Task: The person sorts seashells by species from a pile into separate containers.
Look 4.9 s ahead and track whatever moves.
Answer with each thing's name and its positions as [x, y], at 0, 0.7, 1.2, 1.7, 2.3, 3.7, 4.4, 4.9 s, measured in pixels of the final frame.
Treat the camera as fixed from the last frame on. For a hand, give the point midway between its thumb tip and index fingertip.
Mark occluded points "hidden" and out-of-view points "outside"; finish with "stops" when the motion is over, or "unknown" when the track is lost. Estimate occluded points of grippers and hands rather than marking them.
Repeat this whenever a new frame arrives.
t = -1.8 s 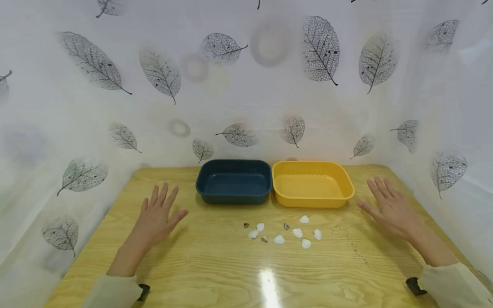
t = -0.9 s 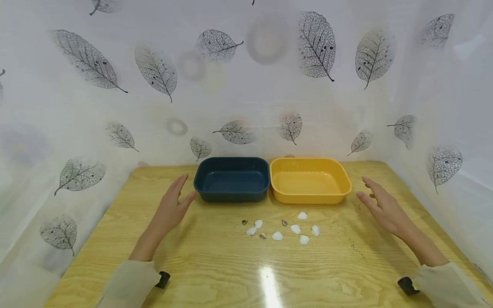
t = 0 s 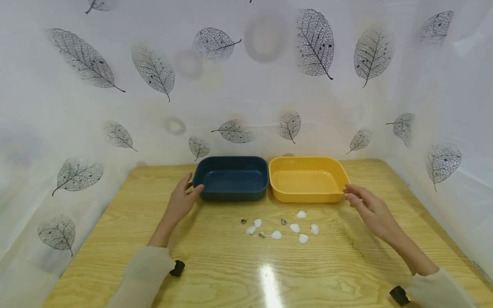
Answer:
white seashell: [314, 229] [314, 229] [314, 229] [314, 230] [314, 230] [317, 229] [308, 215] [294, 200]
right hand: [347, 191] [324, 210] [314, 224] [312, 231] [312, 231] [313, 232] [307, 215] [294, 201]

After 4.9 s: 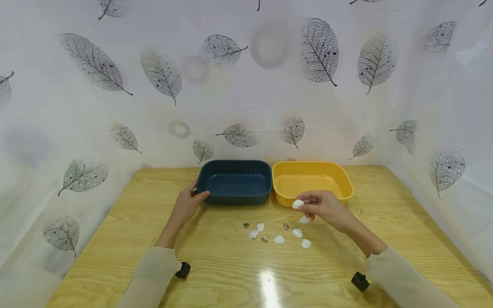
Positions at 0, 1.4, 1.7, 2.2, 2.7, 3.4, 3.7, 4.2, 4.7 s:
white seashell: [297, 204] [262, 168] [261, 167] [261, 188] stops
right hand: [297, 205] [263, 168] [261, 166] [265, 166] [279, 175] [297, 196] [301, 206] [307, 215] [306, 218]

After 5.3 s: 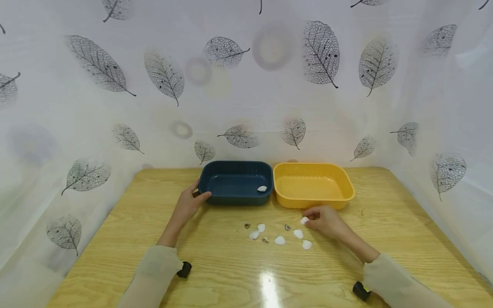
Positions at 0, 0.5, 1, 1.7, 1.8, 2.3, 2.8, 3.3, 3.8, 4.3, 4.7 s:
white seashell: [304, 221] [304, 221] [305, 221] [303, 221] [302, 219] [294, 212] [289, 198] [280, 185] [270, 175] [262, 170] [258, 185]
right hand: [303, 222] [304, 223] [304, 223] [303, 223] [302, 221] [296, 215] [289, 200] [280, 188] [269, 177] [260, 171] [258, 169]

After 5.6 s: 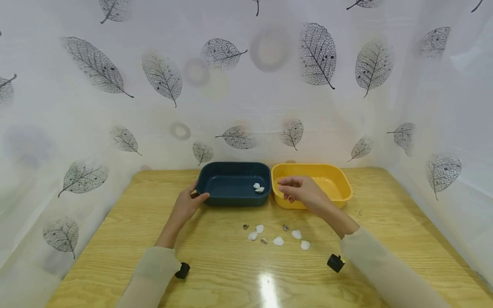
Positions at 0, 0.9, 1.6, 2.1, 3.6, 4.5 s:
right hand: [279, 187] [304, 216] [305, 237] [302, 245] stops

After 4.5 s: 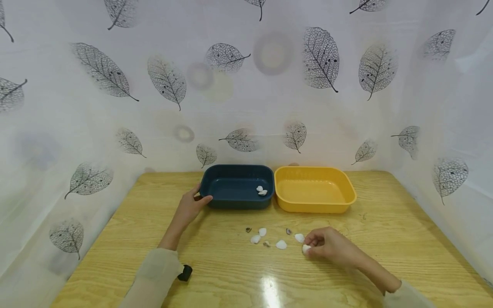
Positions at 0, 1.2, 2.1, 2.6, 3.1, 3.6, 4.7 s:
white seashell: [306, 248] [281, 194] [259, 177] [255, 173] [237, 198] stops
right hand: [304, 251] [282, 194] [260, 176] [256, 173] [261, 173] [275, 184] [299, 213]

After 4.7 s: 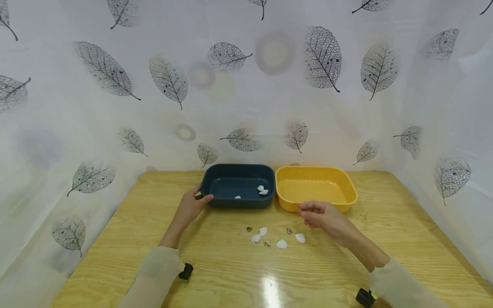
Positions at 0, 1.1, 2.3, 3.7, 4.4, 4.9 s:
white seashell: [300, 238] [300, 238] [299, 237] [299, 233] [287, 215] [277, 205]
right hand: [300, 213] [305, 230] [298, 239] [299, 236] [287, 217] [276, 207]

